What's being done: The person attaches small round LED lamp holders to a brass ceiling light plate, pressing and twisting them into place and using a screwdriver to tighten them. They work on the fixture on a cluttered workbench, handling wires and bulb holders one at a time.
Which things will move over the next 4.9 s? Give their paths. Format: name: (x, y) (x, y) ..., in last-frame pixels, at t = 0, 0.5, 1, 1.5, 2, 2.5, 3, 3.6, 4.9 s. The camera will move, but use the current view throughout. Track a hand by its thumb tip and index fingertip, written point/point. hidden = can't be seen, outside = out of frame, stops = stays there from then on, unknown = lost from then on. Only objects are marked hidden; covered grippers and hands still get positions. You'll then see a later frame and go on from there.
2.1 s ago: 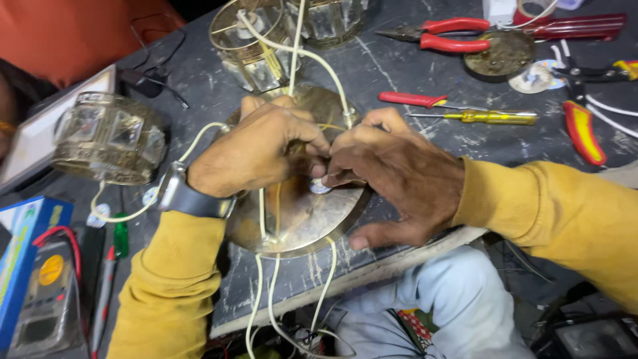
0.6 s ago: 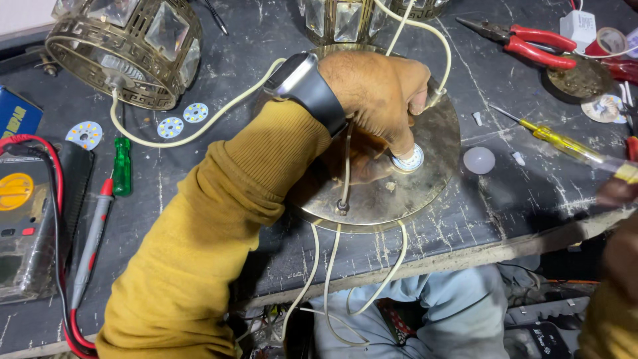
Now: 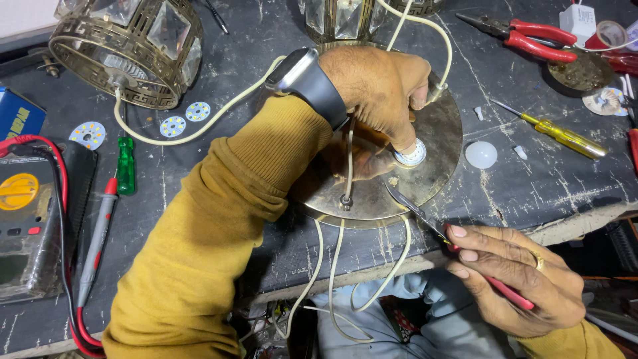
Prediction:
red-handled scalpel knife: (461, 251) (463, 248) (463, 238) (467, 239) (465, 235) (479, 235) (484, 222) (493, 202) (599, 165)
right hand: (450, 263)/(469, 247) (453, 256)/(475, 246) (450, 249)/(471, 238) (457, 244)/(477, 234) (454, 241)/(473, 231) (474, 241)/(492, 230) (479, 231)/(494, 216) (501, 214)/(511, 204) (584, 177)/(596, 159)

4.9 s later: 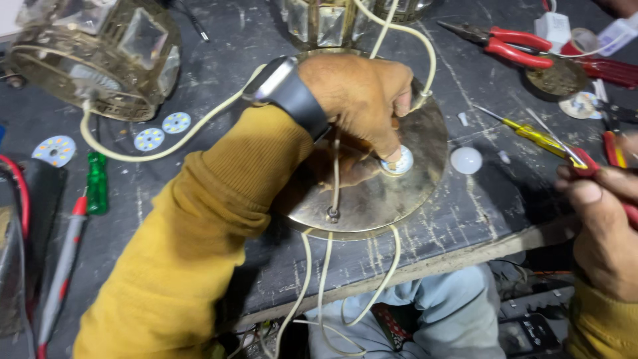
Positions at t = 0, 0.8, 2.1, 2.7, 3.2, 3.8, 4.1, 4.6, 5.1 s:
red-handled scalpel knife: (588, 168) (543, 144) stops
left hand: (388, 168)/(392, 103) (395, 168)/(399, 101) (398, 172)/(399, 107) (393, 166)/(399, 100) (392, 169)/(397, 106) (402, 144)/(397, 117) (398, 159)/(398, 124) (387, 167)/(391, 119) (394, 171)/(398, 157)
right hand: (573, 180)/(584, 161) (418, 219)/(409, 170) (478, 173)/(479, 146) (419, 188)/(401, 172) (474, 160)/(477, 133) (565, 174)/(561, 172) (556, 181)/(570, 183) (550, 171)/(557, 167) (575, 141)/(585, 140)

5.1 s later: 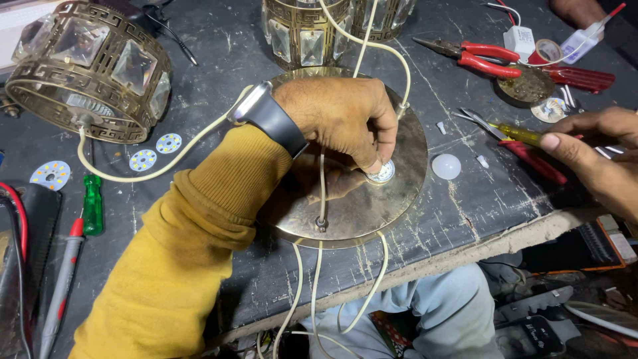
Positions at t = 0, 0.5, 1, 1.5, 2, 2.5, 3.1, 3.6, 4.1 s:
red-handled scalpel knife: (513, 146) (519, 143) (579, 125) (547, 127) (443, 160) (443, 163) (467, 153) (454, 155) (471, 146)
left hand: (374, 175)/(377, 162) (369, 165)/(376, 158) (369, 172)/(370, 153) (366, 170)/(361, 151) (366, 170)/(369, 117) (364, 169)/(367, 120) (362, 169)/(368, 120) (362, 167)/(371, 116) (366, 173)/(371, 119)
right hand: (542, 140)/(552, 139) (525, 150)/(552, 124) (549, 142)/(563, 141) (521, 118)/(531, 102) (433, 178)/(445, 150) (439, 185)/(444, 155) (460, 162)/(477, 147) (446, 164)/(457, 150) (473, 155)/(490, 139)

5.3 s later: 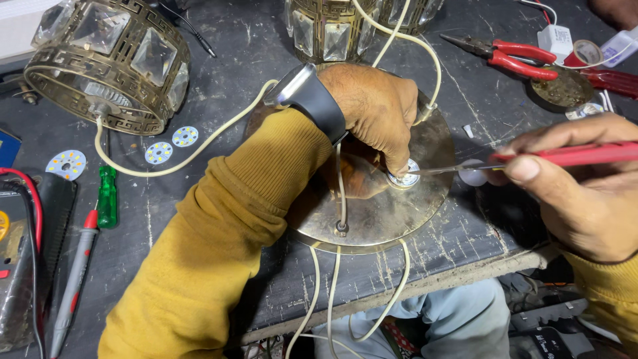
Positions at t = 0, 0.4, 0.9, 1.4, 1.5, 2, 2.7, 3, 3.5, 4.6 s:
red-handled scalpel knife: (523, 160) (518, 207) (503, 211) (505, 211) (503, 211) (502, 212) (505, 208) (520, 188) (510, 164) (551, 155)
left hand: (395, 176)/(394, 124) (392, 176)/(383, 151) (392, 174)/(393, 133) (392, 172)/(395, 125) (394, 174)/(395, 129) (391, 175)/(394, 126) (393, 173)/(394, 125) (388, 169)/(392, 122) (388, 170)/(395, 121) (399, 179)/(380, 161)
right hand: (523, 164)/(527, 167) (512, 205)/(524, 200) (493, 207)/(509, 202) (490, 208)/(511, 203) (492, 210)/(511, 204) (490, 208)/(508, 202) (494, 211)/(514, 200) (511, 199)/(531, 176) (492, 171)/(507, 153) (546, 188)/(563, 155)

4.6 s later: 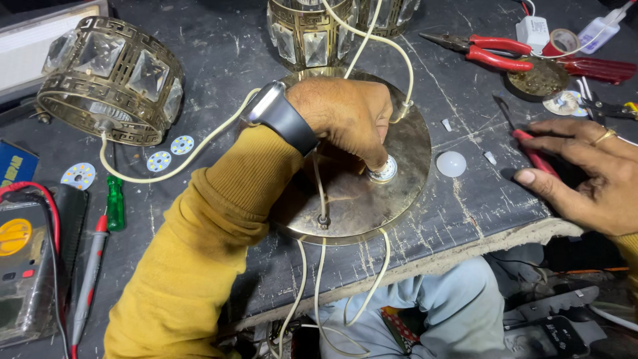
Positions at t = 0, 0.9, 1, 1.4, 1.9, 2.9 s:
left hand: (375, 174)/(357, 159) (378, 170)/(362, 158) (379, 171)/(364, 160) (385, 174)/(361, 154) (394, 173)/(393, 146) (187, 338)/(184, 342)
right hand: (518, 175)/(533, 143) (527, 172)/(544, 144) (514, 176)/(532, 141) (429, 209)/(417, 164) (437, 215)/(412, 166) (437, 210)/(415, 159)

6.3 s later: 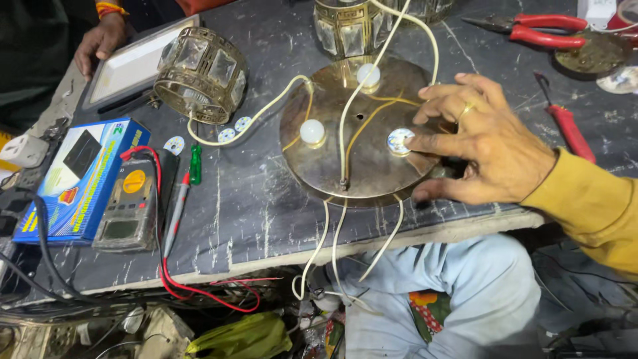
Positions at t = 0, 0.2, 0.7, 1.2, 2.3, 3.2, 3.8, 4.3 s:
left hand: (67, 213)/(68, 216) (200, 183)/(203, 189) (415, 111)/(403, 109) (420, 117)/(407, 121) (389, 116)/(411, 103) (398, 150)/(398, 146) (398, 125)/(401, 113) (404, 130)/(395, 116)
right hand: (424, 200)/(411, 146) (429, 201)/(417, 144) (438, 194)/(426, 135) (437, 195)/(424, 139) (436, 199)/(421, 143) (447, 199)/(430, 145) stops

